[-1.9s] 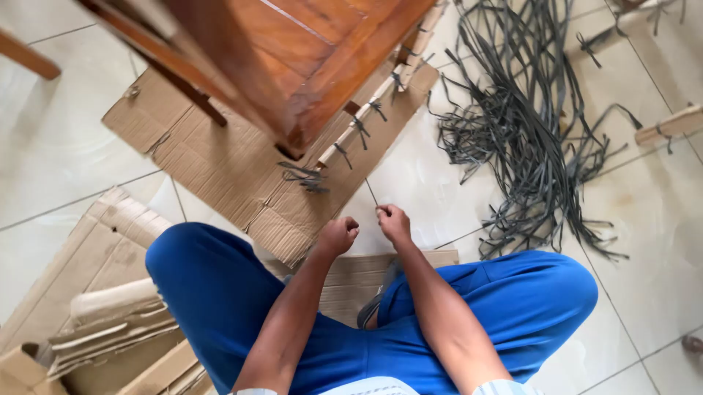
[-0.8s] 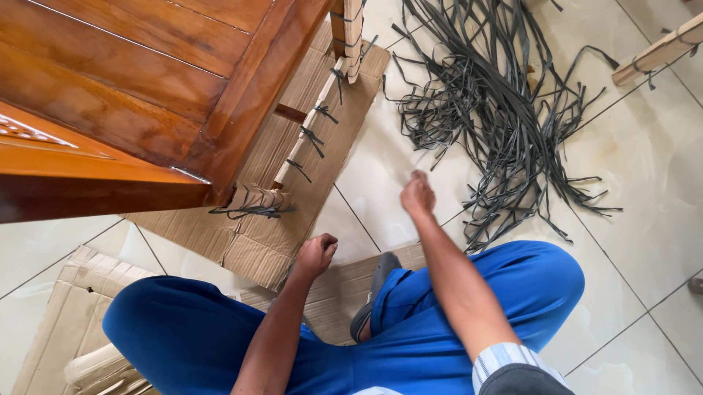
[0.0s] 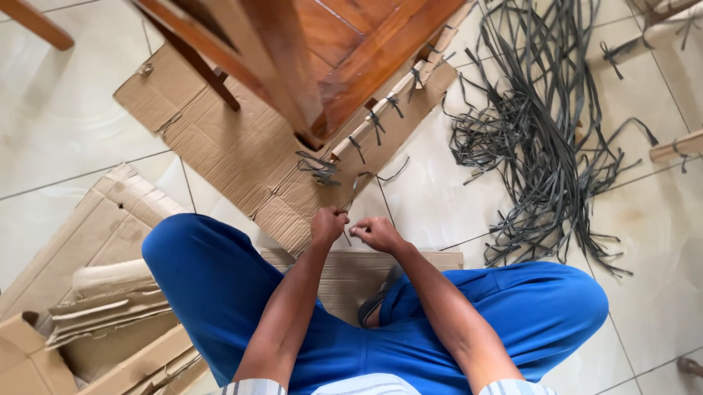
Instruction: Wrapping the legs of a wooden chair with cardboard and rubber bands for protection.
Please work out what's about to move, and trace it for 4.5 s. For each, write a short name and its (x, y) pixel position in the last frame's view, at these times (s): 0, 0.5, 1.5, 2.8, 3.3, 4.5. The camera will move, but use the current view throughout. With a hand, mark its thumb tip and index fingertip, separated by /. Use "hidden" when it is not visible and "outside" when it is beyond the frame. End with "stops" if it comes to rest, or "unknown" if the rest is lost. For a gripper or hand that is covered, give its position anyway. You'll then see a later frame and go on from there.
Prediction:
black rubber strip: (360, 181) (378, 193) (338, 194) (334, 193) (336, 199) (331, 201)
left hand: (343, 216)/(346, 215) (354, 236)/(359, 234) (312, 190)/(311, 190) (325, 200)/(325, 199) (333, 205)/(333, 201) (335, 214)/(337, 210)
right hand: (354, 232)/(353, 235) (376, 191)/(369, 191) (348, 192)/(343, 177) (344, 219)/(348, 221) (341, 228)/(345, 231) (330, 199)/(332, 195)

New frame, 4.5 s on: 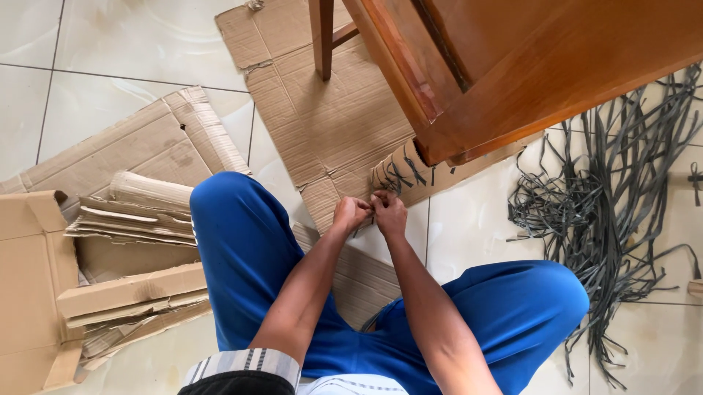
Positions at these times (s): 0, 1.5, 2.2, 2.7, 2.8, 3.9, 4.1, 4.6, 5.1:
left hand: (369, 213)/(371, 210) (366, 208)/(372, 197) (363, 205)/(364, 204) (353, 190)/(352, 193) (352, 189)/(351, 192) (362, 197)/(368, 197) (364, 199)/(371, 199) (364, 184)/(366, 190) (368, 188)/(369, 187)
right hand: (373, 198)/(375, 195) (375, 201)/(376, 198) (374, 210)/(371, 203) (389, 200)/(393, 209) (391, 200)/(395, 209) (384, 200)/(382, 192) (377, 197)/(375, 187) (370, 195)/(371, 191) (368, 197)/(368, 199)

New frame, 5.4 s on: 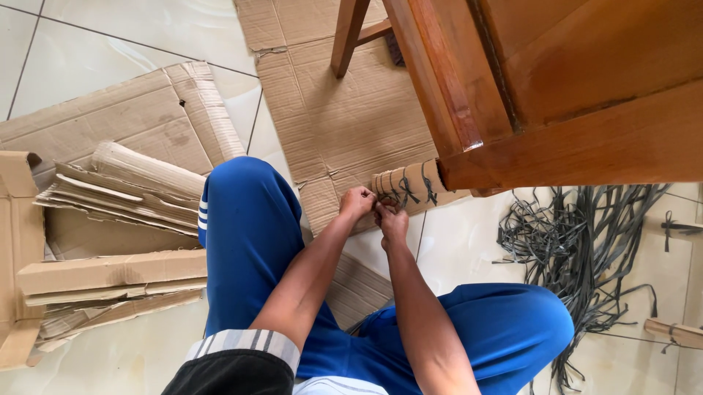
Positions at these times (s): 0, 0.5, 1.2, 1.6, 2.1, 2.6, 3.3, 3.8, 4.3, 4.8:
varnished wooden chair: (522, 88) (522, 88) (522, 88) (522, 88) (522, 88) (522, 88) (610, 63) (661, 8) outside outside
black rubber strip: (377, 199) (376, 195) (378, 191) (379, 190) (382, 194) (393, 199) hidden hidden hidden hidden
flat cardboard sheet: (349, 115) (349, 115) (349, 115) (349, 115) (349, 115) (349, 115) (349, 115) (349, 115) (349, 115) (396, 136)
left hand: (373, 197)/(374, 196) (374, 200)/(372, 194) (367, 186)/(369, 183) (367, 179)/(369, 175) (373, 171)/(374, 164) (395, 150)/(398, 139) (440, 9)/outside outside outside outside
right hand: (378, 204)/(382, 202) (378, 205)/(376, 199) (383, 207)/(387, 206) (386, 210)/(387, 213) (381, 220)/(384, 221) (439, 208)/(442, 205) (508, 247)/(606, 214) (529, 216)/(552, 211) (529, 219)/(532, 205) (614, 177)/(605, 165)

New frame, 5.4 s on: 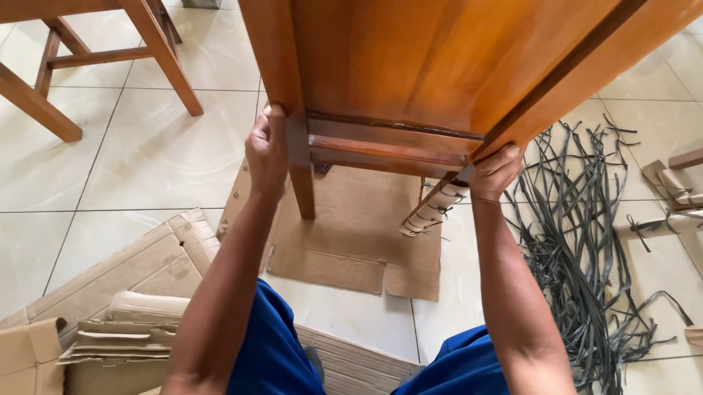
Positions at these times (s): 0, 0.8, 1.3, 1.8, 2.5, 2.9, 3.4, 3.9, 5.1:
varnished wooden chair: (412, 93) (387, 107) (381, 109) (389, 103) (386, 92) (382, 93) (384, 103) (372, 107) (387, 102)
flat cardboard sheet: (346, 214) (333, 223) (332, 215) (326, 213) (327, 201) (325, 204) (325, 204) (325, 204) (341, 197)
left hand: (279, 109)/(291, 132) (301, 177)/(302, 165) (314, 166)/(321, 154) (358, 190)/(361, 154) (385, 181)/(387, 139) (345, 159)/(345, 151) (338, 136)/(344, 149) (321, 141)/(337, 156) (347, 131)/(352, 140)
right hand: (513, 145)/(509, 130) (408, 182)/(448, 162) (401, 167)/(421, 156) (442, 148)/(450, 126) (473, 126)/(486, 98) (414, 171)/(428, 156) (361, 183)/(408, 166) (348, 196)/(393, 179) (371, 187)/(405, 166)

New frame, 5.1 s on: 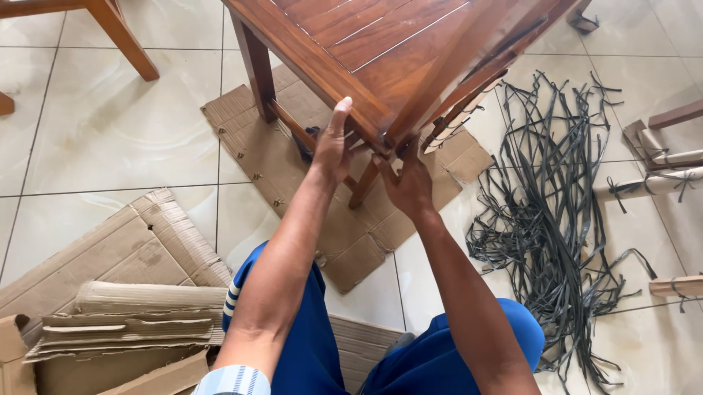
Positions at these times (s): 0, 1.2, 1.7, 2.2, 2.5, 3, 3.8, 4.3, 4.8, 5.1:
varnished wooden chair: (390, 60) (352, 91) stops
curled cardboard strip: (152, 297) (152, 297) (152, 297) outside (21, 358) (167, 330) (279, 263) (391, 210) (430, 185) (451, 174)
flat cardboard sheet: (341, 170) (331, 192) stops
left hand: (349, 98)/(353, 107) (330, 191)/(321, 182) (240, 267)/(228, 265) (241, 291)/(221, 268) (232, 285)/(230, 276) (295, 280)/(282, 259) (318, 247)/(306, 214) (365, 214)/(362, 209) (384, 221)/(374, 195) (392, 221)/(377, 200)
right hand: (375, 160)/(411, 136) (368, 217)/(387, 209) (291, 276)/(294, 267) (288, 284)/(291, 275) (287, 283)/(290, 275) (294, 230)/(283, 245) (341, 253)/(336, 242) (382, 220)/(405, 205) (391, 205)/(403, 187) (392, 205)/(409, 187)

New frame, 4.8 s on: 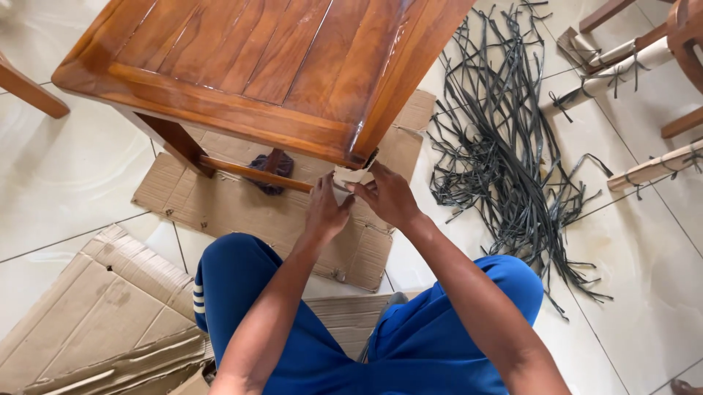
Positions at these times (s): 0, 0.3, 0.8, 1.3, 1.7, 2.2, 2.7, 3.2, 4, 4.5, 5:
curled cardboard strip: (349, 184) (363, 172) (385, 159) (405, 158) (414, 151) (394, 160) (366, 179) (361, 173) (355, 185) (350, 186) (349, 184)
black rubber strip: hidden hidden hidden hidden (456, 198) (381, 216) (393, 157) (367, 164) (366, 166) (363, 166) (330, 182)
left hand: (353, 200)/(336, 177) (362, 198)/(342, 180) (368, 183)/(350, 166) (371, 170)/(360, 165) (370, 169)/(363, 167) (370, 169)/(352, 157) (368, 180)/(349, 158) (370, 175)/(343, 152) (334, 170)/(331, 150) (331, 161)/(331, 155) (336, 182)/(337, 186)
right hand: (352, 185)/(360, 162) (354, 184)/(367, 159) (358, 191)/(367, 161) (408, 206)/(416, 200) (445, 210)/(445, 205) (375, 233)/(372, 230) (394, 165)/(397, 157) (367, 180)/(370, 162) (344, 179)/(354, 160) (343, 179)/(354, 159) (342, 172)/(365, 162)

